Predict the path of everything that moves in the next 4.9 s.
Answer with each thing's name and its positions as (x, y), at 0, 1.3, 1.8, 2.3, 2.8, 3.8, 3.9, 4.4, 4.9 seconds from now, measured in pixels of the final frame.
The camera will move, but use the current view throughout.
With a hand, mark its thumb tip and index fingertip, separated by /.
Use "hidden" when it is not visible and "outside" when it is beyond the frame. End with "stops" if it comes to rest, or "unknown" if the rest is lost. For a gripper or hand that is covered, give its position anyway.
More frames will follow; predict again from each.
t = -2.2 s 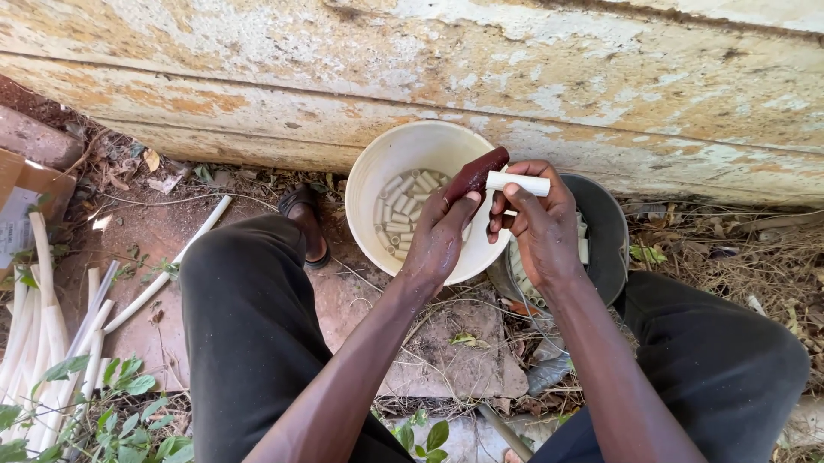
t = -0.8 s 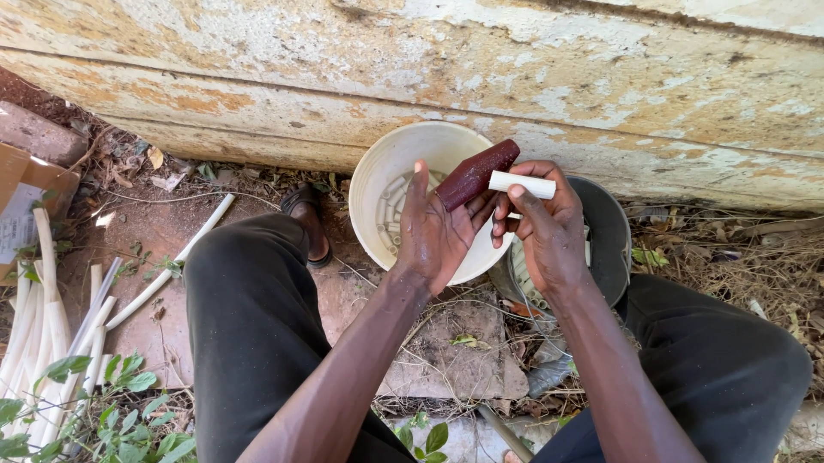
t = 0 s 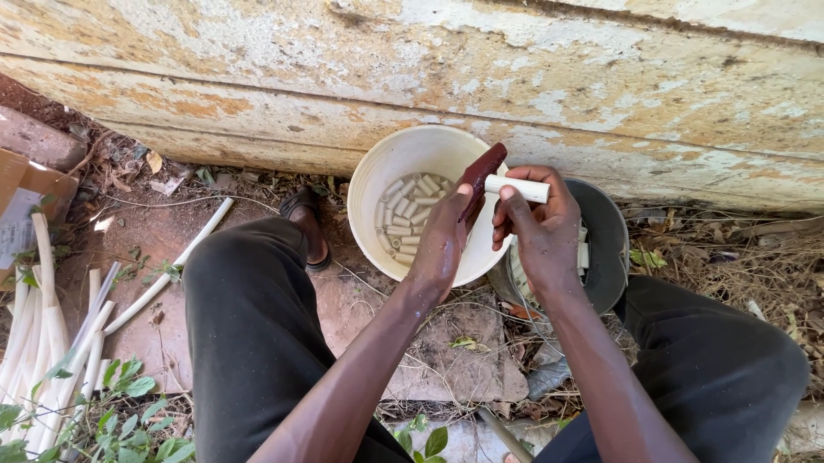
short white plastic tube: (516, 189) (520, 185) (527, 202) (517, 202) (490, 211) (503, 199) (501, 200) (517, 193) (515, 202)
left hand: (469, 187)/(494, 164) (466, 204)/(484, 176) (452, 186)/(478, 174) (452, 183)/(470, 173) (449, 194)/(471, 186) (447, 185)/(470, 176) (452, 185)/(476, 174) (442, 188)/(469, 176) (445, 183)/(470, 171)
right hand: (509, 188)/(512, 176) (505, 184)/(505, 187) (529, 192)/(519, 194) (533, 189)/(520, 188) (487, 207)/(492, 193) (499, 199)/(494, 185) (495, 199)/(497, 184) (519, 187)/(513, 180) (531, 187)/(496, 193)

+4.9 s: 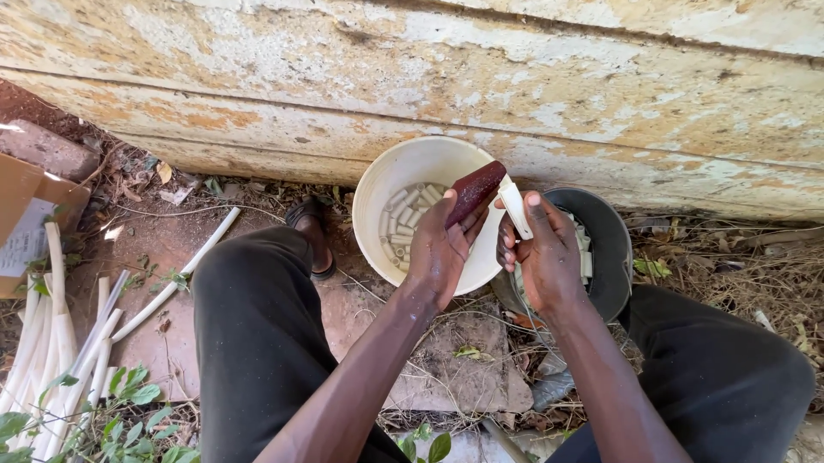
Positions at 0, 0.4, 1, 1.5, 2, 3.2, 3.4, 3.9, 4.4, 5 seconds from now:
short white plastic tube: (516, 211) (499, 214) (519, 210) (512, 206) (497, 213) (482, 214) (484, 208) (488, 212) (485, 215) (460, 206)
folded maroon sandpaper: (474, 192) (482, 191) (471, 198) (468, 205) (490, 186) (546, 214) (525, 235) (523, 222) (507, 210) (472, 218)
left hand: (448, 193)/(472, 181) (460, 200)/(486, 188) (439, 189)/(457, 192) (452, 209)/(451, 187) (482, 202)/(497, 192) (473, 202)/(466, 190) (471, 198)/(464, 199) (481, 211)/(481, 203) (477, 209)/(477, 201) (447, 182)/(466, 180)
right hand: (532, 197)/(498, 202) (495, 209)/(502, 198) (534, 196)/(504, 201) (527, 202)/(495, 195) (511, 209)/(479, 207) (550, 186)/(534, 189) (520, 206)/(512, 209) (505, 214)/(504, 206) (515, 209)/(502, 200) (472, 226)/(471, 215)

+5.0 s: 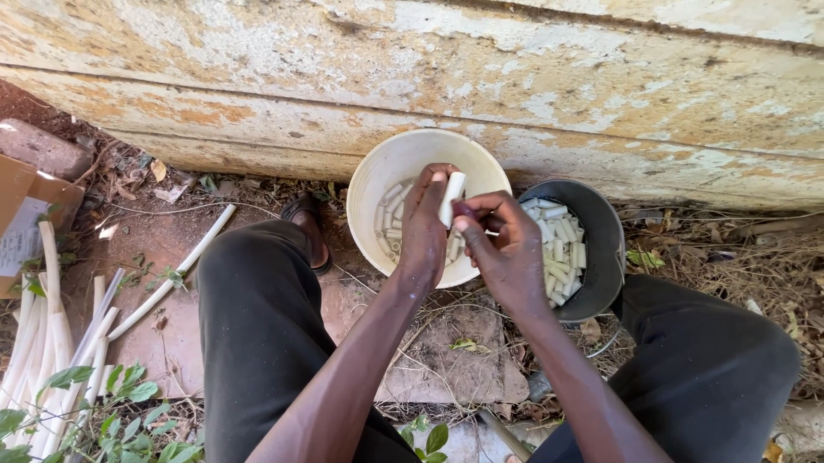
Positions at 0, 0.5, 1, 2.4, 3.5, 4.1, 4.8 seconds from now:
short white plastic tube: (452, 198) (459, 205) (447, 213) (445, 204) (451, 213) (450, 209) (431, 194)
folded maroon sandpaper: (463, 210) hidden hidden (493, 204) (467, 202) (465, 202) (478, 211)
left hand: (438, 175)/(457, 172) (453, 188)/(469, 188) (451, 193)/(469, 192) (435, 187)/(453, 188) (449, 192)/(462, 191) (443, 192)/(455, 194) (422, 178)/(436, 186)
right hand: (463, 218)/(463, 207) (475, 180)/(477, 193) (467, 187)/(462, 200) (505, 173)/(497, 178) (473, 179)/(468, 184) (458, 192)/(456, 202) (480, 200)/(481, 200)

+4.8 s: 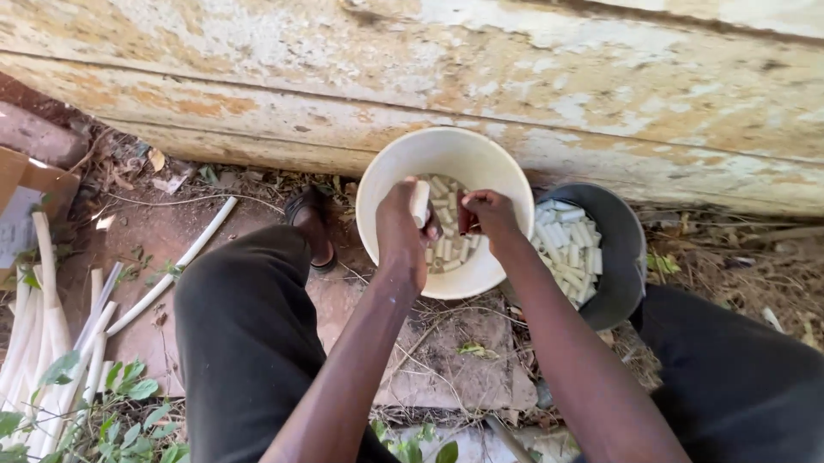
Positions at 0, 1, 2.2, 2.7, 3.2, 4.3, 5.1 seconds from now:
short white plastic tube: (420, 202) hidden (448, 202) (459, 210) (463, 215) (468, 219) (468, 219)
folded maroon sandpaper: (465, 213) hidden (484, 194) (475, 204) (477, 220) hidden hidden
left hand: (410, 187)/(424, 193) (430, 238)/(425, 246) (445, 186)/(459, 184) (440, 180)/(469, 198) (447, 182)/(472, 202) (452, 183)/(481, 212) (452, 185)/(479, 212)
right hand: (465, 202)/(467, 202) (451, 244)/(443, 248) (490, 201)/(482, 195) (483, 213)/(475, 210) (483, 214)/(475, 204) (483, 214)/(477, 218) (479, 216)/(474, 218)

